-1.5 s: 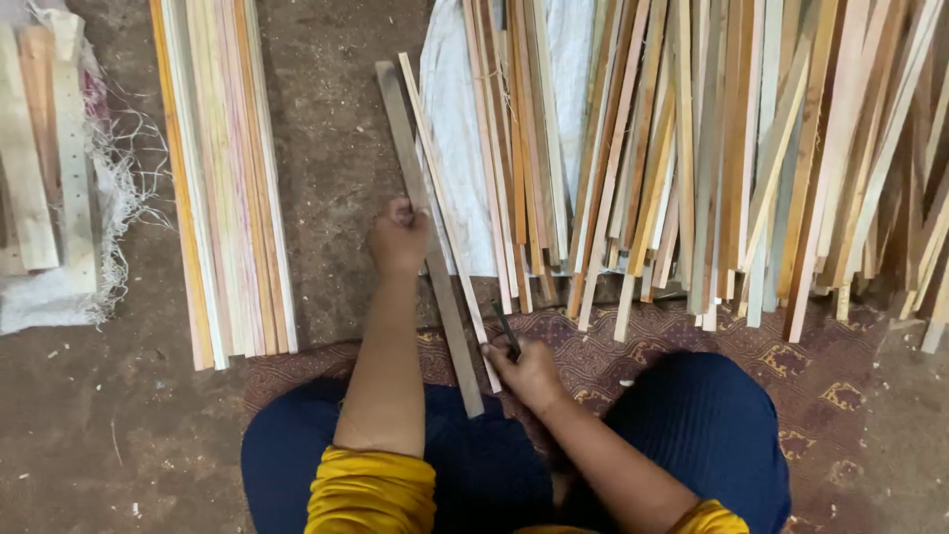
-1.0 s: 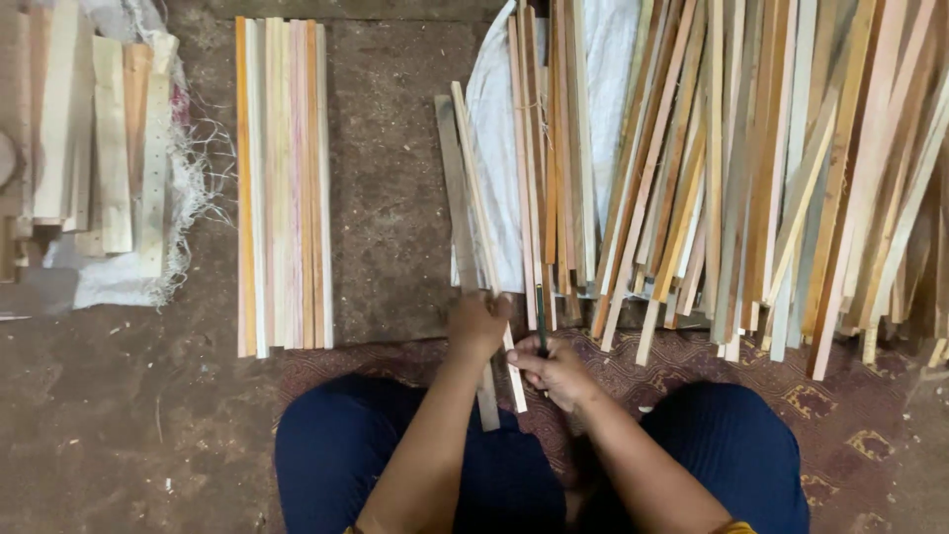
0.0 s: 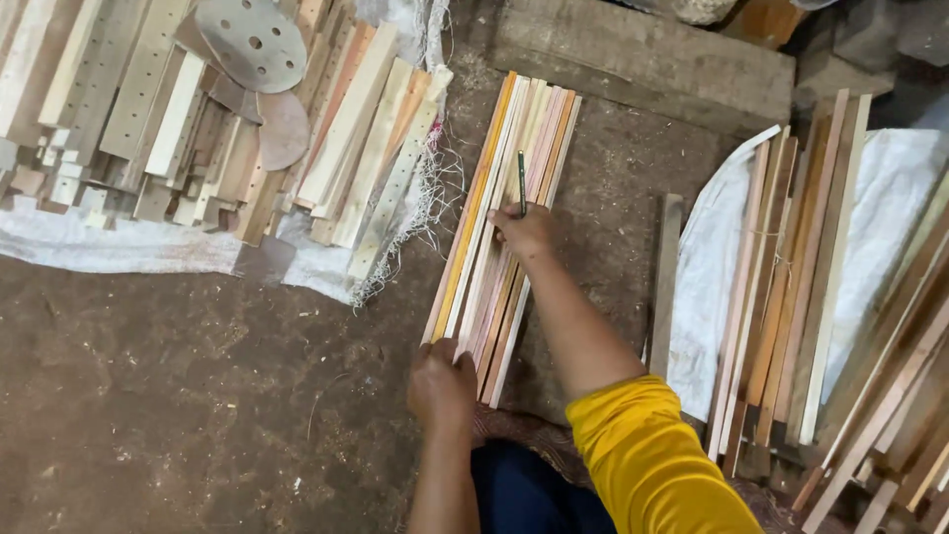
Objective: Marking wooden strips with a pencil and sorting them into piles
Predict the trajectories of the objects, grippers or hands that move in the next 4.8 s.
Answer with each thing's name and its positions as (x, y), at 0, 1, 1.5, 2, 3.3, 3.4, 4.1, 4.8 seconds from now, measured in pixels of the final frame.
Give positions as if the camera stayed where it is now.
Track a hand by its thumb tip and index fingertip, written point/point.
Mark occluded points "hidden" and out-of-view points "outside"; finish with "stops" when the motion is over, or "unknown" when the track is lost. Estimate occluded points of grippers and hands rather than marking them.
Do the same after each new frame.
long flat metal ruler: (660, 334) (654, 381) (672, 387) (668, 393) (669, 372) (672, 380) (678, 369) (684, 373)
dark green pencil: (522, 185) (776, 391) (757, 356) (807, 352) (700, 530) (709, 529) (703, 529) outside
pale peach wooden strip: (464, 215) (462, 248) stops
cream wooden strip: hidden hidden (928, 267) (920, 299) (699, 388) (699, 393) (704, 381) (712, 386)
left hand: (466, 361)/(455, 350) (671, 410)/(645, 408) (686, 424)/(671, 417) (680, 425)/(664, 407) (683, 381)/(671, 362) (688, 383)/(674, 364) (689, 381)/(674, 363) (698, 388)/(686, 367)
right hand: (496, 218)/(506, 217) (774, 411)/(789, 404) (799, 385)/(813, 379) (802, 387)/(818, 390) outside outside/(699, 527) outside outside

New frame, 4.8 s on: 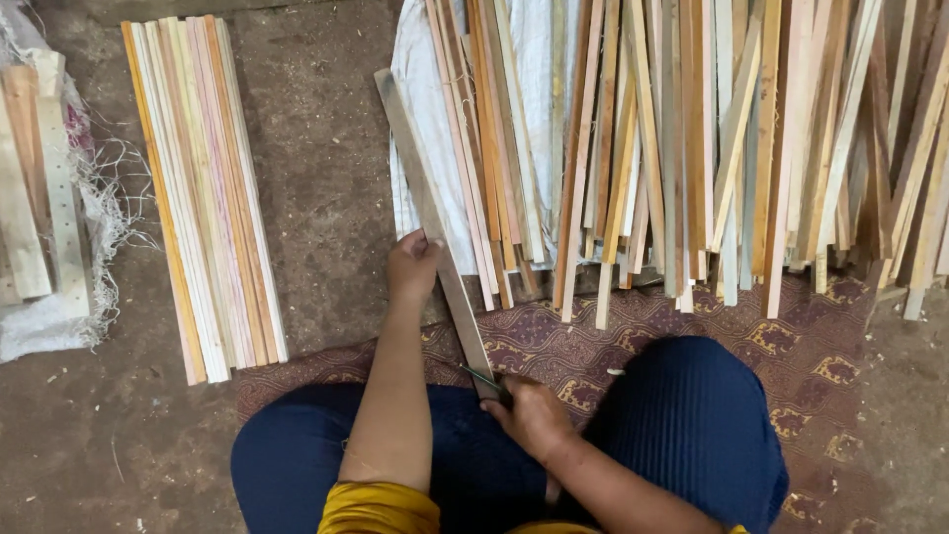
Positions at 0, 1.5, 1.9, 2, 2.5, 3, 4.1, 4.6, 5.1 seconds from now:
dark green pencil: (482, 378) (517, 358) (519, 186) (493, 137) (447, 100) (439, 97) (442, 99) (440, 108) (460, 170)
left hand: (438, 248)/(429, 235) (436, 248)/(428, 241) (433, 245)/(418, 224) (434, 243)/(405, 209) (436, 251)/(422, 216) stops
right hand: (486, 407)/(502, 397) (490, 383)/(504, 392) (513, 163)/(468, 195) (479, 109)/(450, 125) (416, 95)/(418, 91) (409, 94)/(409, 92) (418, 108)/(415, 108) (413, 110)/(412, 112) (431, 170)/(427, 173)

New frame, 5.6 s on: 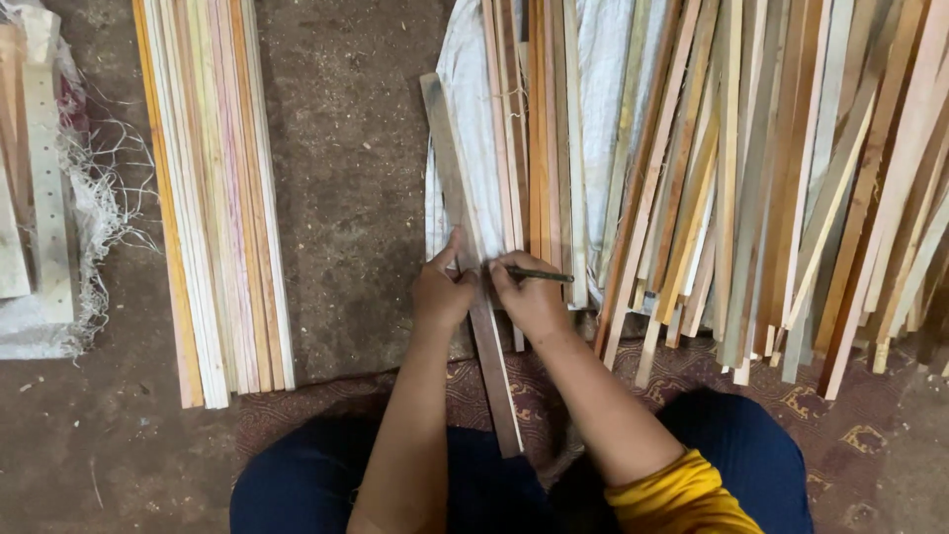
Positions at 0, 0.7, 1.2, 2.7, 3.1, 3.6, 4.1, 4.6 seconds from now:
long flat metal ruler: (470, 264) (465, 258) (465, 260) (438, 238) stops
dark green pencil: (534, 274) (561, 419) (574, 453) (467, 170) (453, 130) (193, 65) (184, 66) (183, 89)
cream wooden strip: (482, 264) (478, 262) (478, 267) (468, 258) (446, 247) (166, 172) (154, 184) (155, 181)
left hand: (477, 276)/(460, 235) (472, 283)/(455, 241) (470, 283)/(453, 240) (491, 352)/(481, 345) (478, 351)/(459, 339) (223, 324)/(209, 318) (207, 309)/(197, 300) (201, 311)/(188, 308)
right hand: (494, 269)/(489, 270) (520, 404)/(515, 400) (528, 446)/(527, 444) (461, 214)/(471, 207) (437, 184)/(449, 179) (196, 132)/(212, 133) (204, 121)/(208, 119) (183, 143)/(197, 138)

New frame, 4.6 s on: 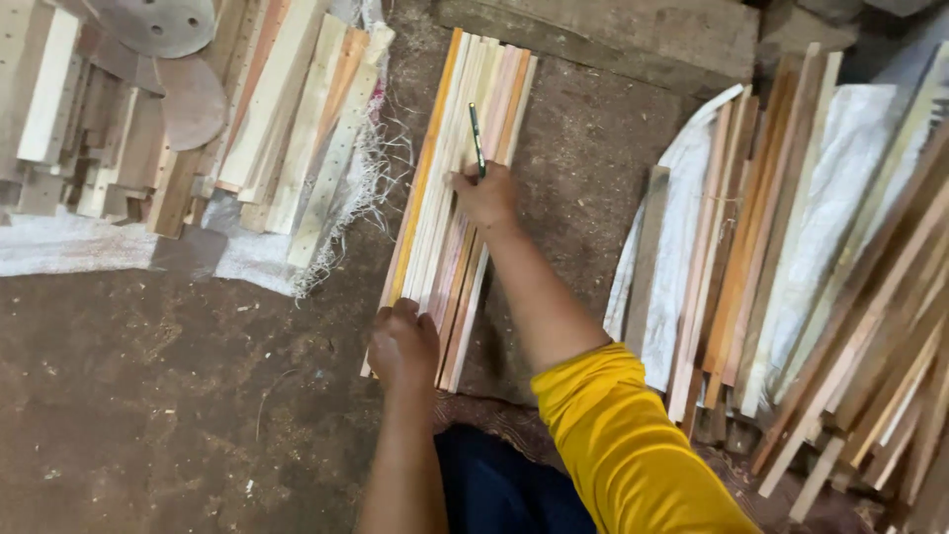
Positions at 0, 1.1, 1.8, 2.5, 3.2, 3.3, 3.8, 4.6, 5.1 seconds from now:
long flat metal ruler: (636, 326) (647, 356) (667, 350) (638, 313) (646, 314) (650, 323) (654, 355) (660, 346) (657, 346)
dark green pencil: (477, 141) (724, 423) (701, 505) (682, 481) (708, 490) (732, 511) outside stops
cream wooden strip: (442, 208) (454, 226) stops
pink wooden strip: (700, 260) (741, 289) (682, 354) (668, 351) (680, 352) (691, 358) (675, 364) (675, 353) (673, 353)
left hand: (424, 322)/(415, 316) (658, 416)/(645, 404) (686, 415)/(658, 393) (655, 381)/(638, 363) (654, 381)/(639, 364) (664, 389)/(646, 371) (677, 365)/(658, 342) (688, 346)/(668, 330) (679, 340)/(660, 323)
right hand: (458, 180)/(465, 179) (710, 460)/(726, 451) outside (655, 501)/(665, 501) (686, 511)/(693, 505) (712, 520)/(705, 532) outside outside outside

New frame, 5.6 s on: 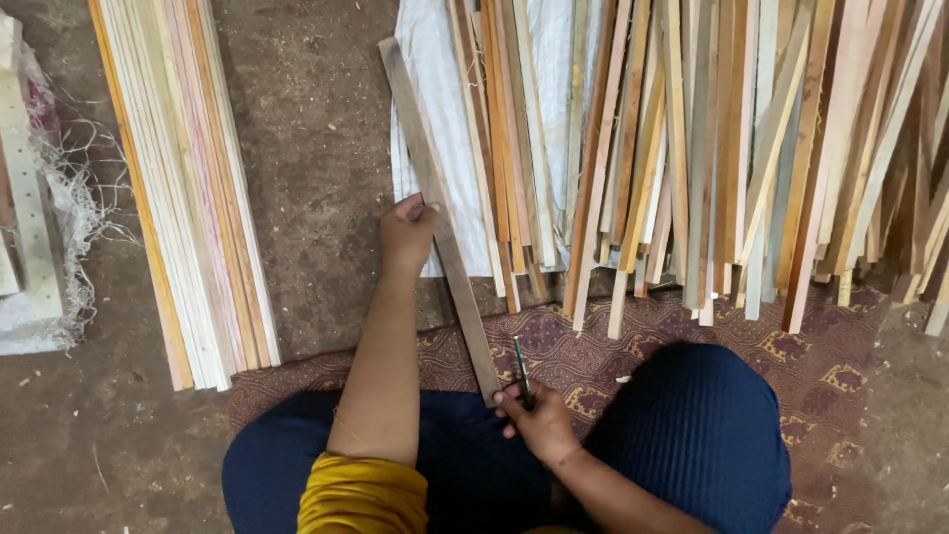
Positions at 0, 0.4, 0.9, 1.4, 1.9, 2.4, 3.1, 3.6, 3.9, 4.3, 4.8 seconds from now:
dark green pencil: (523, 372) (530, 369) (533, 367) (534, 368) (534, 367) (533, 366) (531, 367) (526, 366) (519, 360) (518, 117) (455, 47)
left hand: (433, 213)/(422, 201) (431, 217)/(424, 202) (429, 217)/(428, 205) (431, 216)/(426, 203) (431, 214)/(426, 203) (433, 218)/(427, 206) (435, 215)/(429, 204) (436, 217)/(430, 210) (437, 218)/(432, 210) (432, 209)/(401, 161) (433, 206)/(417, 153)
right hand: (499, 401)/(506, 403) (497, 400)/(503, 401) (499, 399)/(504, 400) (498, 400)/(503, 401) (500, 398)/(503, 400) (499, 396)/(501, 400) (498, 397)/(504, 397) (497, 394)/(500, 398) (497, 393)/(502, 397) (509, 93)/(464, 113) (424, 32)/(422, 33)

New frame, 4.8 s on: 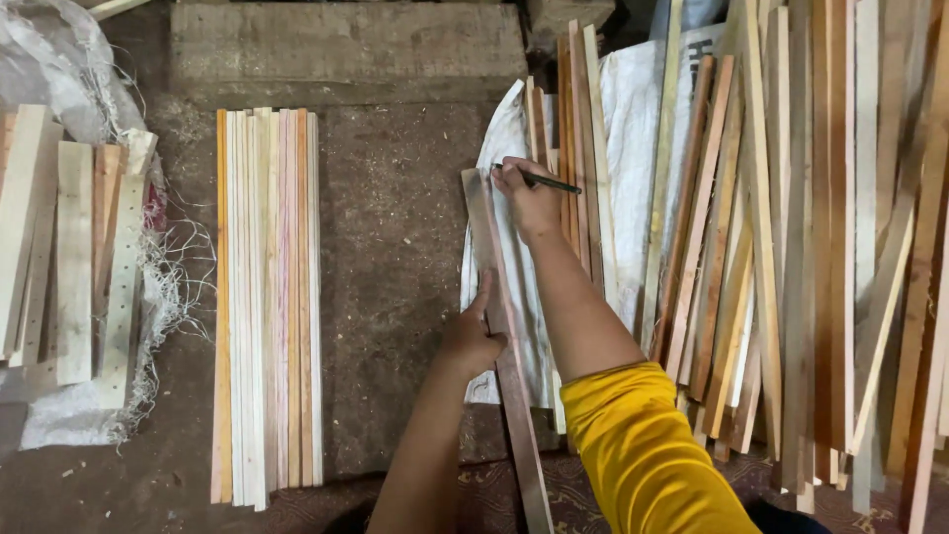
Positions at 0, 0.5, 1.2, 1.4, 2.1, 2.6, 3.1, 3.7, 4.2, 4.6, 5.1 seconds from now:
long flat metal ruler: (506, 359) (504, 356) (504, 356) (504, 356) (503, 349) (496, 339) (494, 342) (470, 344) (468, 331) stops
dark green pencil: (537, 178) (522, 185) (539, 242) (545, 281) (581, 435) outside outside (592, 466) (543, 326) (501, 310) (352, 214)
pink wooden strip: (517, 359) (516, 356) (515, 356) (516, 357) (514, 350) (509, 340) (506, 343) (496, 332) (497, 325) (500, 324) (337, 234)
left hand: (502, 334)/(488, 276) (504, 334)/(488, 283) (501, 334)/(484, 278) (503, 338)/(484, 279) (502, 345)/(487, 281) (499, 342)/(484, 276) (494, 349)/(478, 272) (470, 343)/(448, 295) (540, 421)/(513, 413) (519, 420)/(509, 411) (361, 414)/(350, 394)
right hand: (508, 164)/(505, 162) (493, 180)/(491, 175) (508, 242)/(504, 244) (510, 280)/(506, 276) (539, 415)/(536, 410) (560, 520)/(556, 513) outside (571, 474)/(553, 469) (522, 346)/(518, 337) (494, 335)/(506, 331) (347, 264)/(364, 268)

